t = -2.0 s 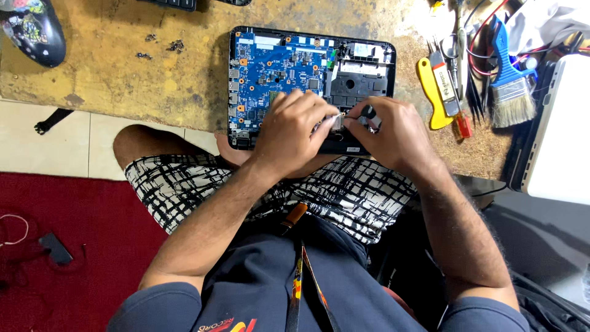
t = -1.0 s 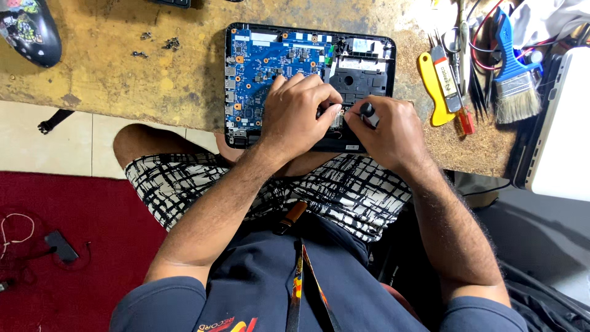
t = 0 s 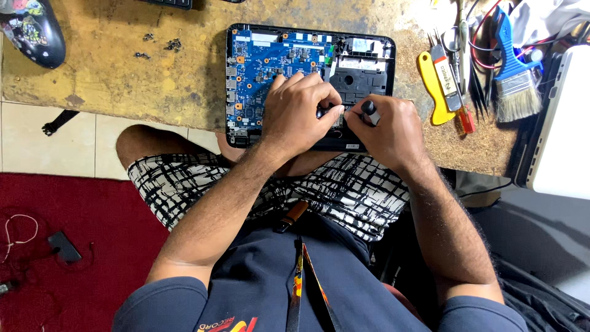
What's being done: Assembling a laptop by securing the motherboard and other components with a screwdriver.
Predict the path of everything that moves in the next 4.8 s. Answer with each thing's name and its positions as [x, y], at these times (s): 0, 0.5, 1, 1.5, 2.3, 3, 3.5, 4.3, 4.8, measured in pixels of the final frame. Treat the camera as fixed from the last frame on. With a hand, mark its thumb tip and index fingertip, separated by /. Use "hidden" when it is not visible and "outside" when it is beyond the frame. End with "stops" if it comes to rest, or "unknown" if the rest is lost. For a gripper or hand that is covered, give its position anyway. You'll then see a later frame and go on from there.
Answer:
gray and black precision screwdriver: [370, 112] [369, 112] [377, 111] [369, 120] [404, 107] [380, 92] [345, 87] [351, 70] [357, 8]
tiny screw: hidden hidden hidden hidden hidden hidden [276, 80] [280, 83] [316, 38]
left hand: [338, 109]/[336, 108] [337, 111]/[334, 111] [338, 109]/[333, 110] [339, 108]/[335, 109] [133, 61]/[120, 48] [146, 57]/[156, 58] [268, 83]/[273, 84] [276, 87]/[283, 88] [221, 76]/[227, 64]
right hand: [352, 113]/[353, 112] [351, 111]/[356, 114] [355, 114]/[354, 111] [351, 117]/[348, 116] [429, 97]/[401, 100] [377, 96]/[375, 83] [339, 93]/[394, 76] [340, 73]/[387, 56] [349, 17]/outside

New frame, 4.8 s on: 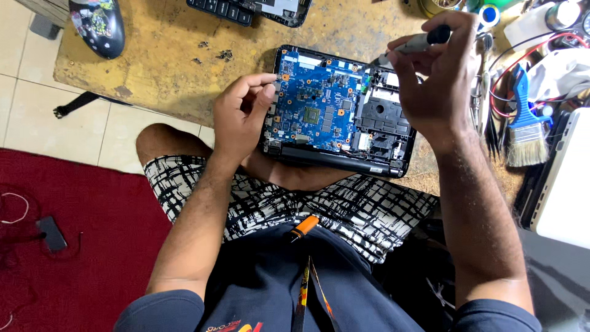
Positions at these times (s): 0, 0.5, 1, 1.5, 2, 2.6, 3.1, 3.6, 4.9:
gray and black precision screwdriver: [408, 47] [394, 44] [394, 40] [382, 45] [386, 35] [384, 35] [382, 31] [400, 39] [407, 39]
silver metal plate with black square: [275, 6] [275, 6] [275, 6] [275, 6] [275, 6] [275, 6] [275, 6] outside outside
tiny screw: [365, 67] [353, 68] hidden hidden hidden hidden hidden hidden hidden
left hand: [272, 88]/[276, 78] [279, 93]/[282, 87] [284, 94]/[287, 86] [286, 97]/[288, 91] [287, 96]/[288, 90] [286, 95]/[287, 88] outside outside outside
right hand: [397, 53]/[428, 30] [381, 49]/[408, 22] [392, 28]/[385, 26] [369, 30]/[378, 25] [382, 37]/outside [366, 35]/[368, 12] [368, 46]/[372, 7] [383, 53]/[402, 15] [387, 54]/[408, 14]

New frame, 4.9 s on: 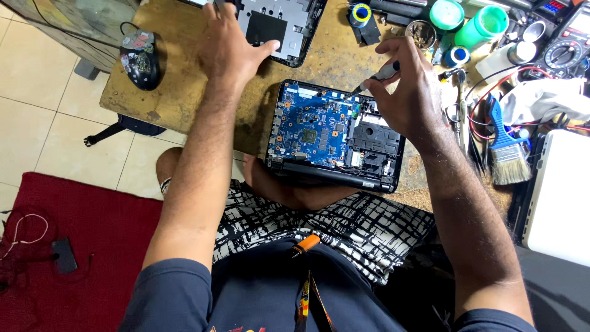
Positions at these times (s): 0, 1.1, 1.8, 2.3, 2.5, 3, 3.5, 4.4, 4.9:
gray and black precision screwdriver: [383, 74] hidden hidden hidden hidden hidden hidden hidden [403, 126]
silver metal plate with black square: [271, 26] [311, 108] [309, 126] stops
left hand: [277, 39]/[228, 6] [294, 116]/[282, 98] [292, 138]/[295, 117] [292, 137]/[297, 120] [292, 137]/[297, 121] [291, 135]/[291, 106] [292, 136]/[291, 108] [290, 136]/[291, 109] [217, 97]/[219, 91]
right hand: [368, 85]/[380, 55] [332, 148]/[351, 83] [315, 163]/[318, 107] [315, 163]/[320, 104] [317, 163]/[321, 104] [316, 161]/[320, 104] [316, 162]/[322, 103] [315, 163]/[320, 104] [401, 98]/[382, 95]

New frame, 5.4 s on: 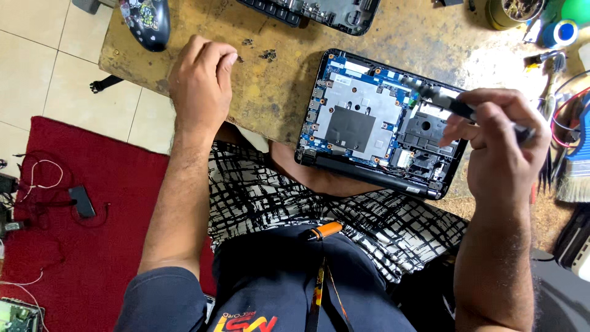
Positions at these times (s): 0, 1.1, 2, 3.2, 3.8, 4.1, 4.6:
gray and black precision screwdriver: [466, 111] [421, 116] [406, 97] hidden [367, 98] stops
tiny screw: [239, 58] [349, 110] [350, 106] hidden hidden hidden hidden
left hand: [232, 51]/[230, 55] [343, 111]/[339, 111] [339, 127]/[349, 105] [346, 128]/[350, 101] stops
right hand: [481, 109]/[464, 104] [417, 119]/[454, 100] [396, 103]/[419, 78] [355, 93]/[375, 81] [359, 98]/[362, 68] [349, 94]/[369, 73] [354, 96]/[360, 62]

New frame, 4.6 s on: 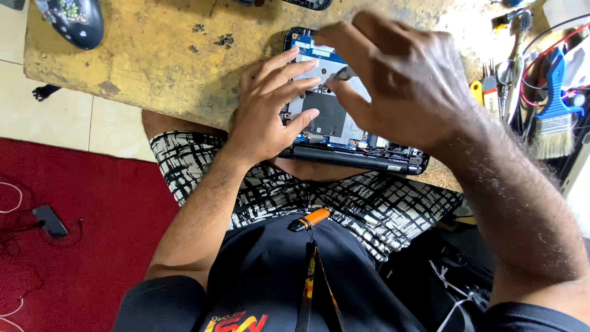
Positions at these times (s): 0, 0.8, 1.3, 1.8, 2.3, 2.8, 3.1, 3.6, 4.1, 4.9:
gray and black precision screwdriver: [342, 75] [376, 82] [399, 77] [381, 97] [373, 103] [357, 58] [338, 44] [322, 41] [310, 53] [323, 44]
tiny screw: hidden hidden hidden [282, 88] [288, 100] [289, 84] [295, 69] hidden hidden hidden
left hand: [319, 114]/[320, 80] [197, 49]/[195, 40] [224, 60]/[223, 68] [269, 97]/[274, 93] [280, 99]/[284, 100] [286, 85]/[292, 72] [280, 84]/[292, 46] [278, 87]/[289, 49] [240, 63]/[242, 50] [175, 38]/[179, 39]
right hand: [326, 77]/[328, 38] [357, 88]/[378, 60] [381, 82]/[438, 62] [368, 95]/[423, 95] [357, 108]/[397, 90] [333, 66]/[361, 34] [321, 53]/[335, 30] [292, 59]/[310, 24] [300, 41]/[301, 19] [297, 49]/[298, 16]

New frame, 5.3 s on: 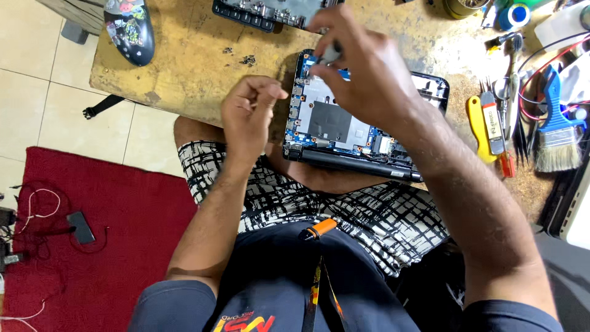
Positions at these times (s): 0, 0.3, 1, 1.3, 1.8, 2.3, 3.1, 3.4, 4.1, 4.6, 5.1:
gray and black precision screwdriver: [330, 53] [378, 80] [394, 101] [387, 107] [395, 112] [369, 132] [361, 129] [364, 131] [344, 136] [336, 139] [350, 134]
tiny screw: hidden [306, 92] [324, 108] [322, 109] [336, 117] [331, 140] [326, 140] [326, 140] hidden hidden hidden
left hand: [278, 85]/[279, 88] [298, 92]/[303, 93] [315, 105]/[320, 112] [314, 106]/[318, 115] [313, 112]/[321, 101] [294, 119]/[314, 141] [280, 103]/[264, 67] [270, 120]/[285, 102] [267, 124]/[280, 108] [249, 111]/[266, 115] [328, 116]/[347, 99]
right hand: [311, 72]/[314, 28] [362, 79]/[409, 65] [378, 104]/[422, 90] [374, 113]/[413, 106] [375, 115]/[407, 98] [361, 136]/[377, 121] [351, 133]/[354, 119] [351, 131]/[355, 116] [355, 133]/[358, 133] [338, 133]/[356, 130] [349, 137]/[336, 103]

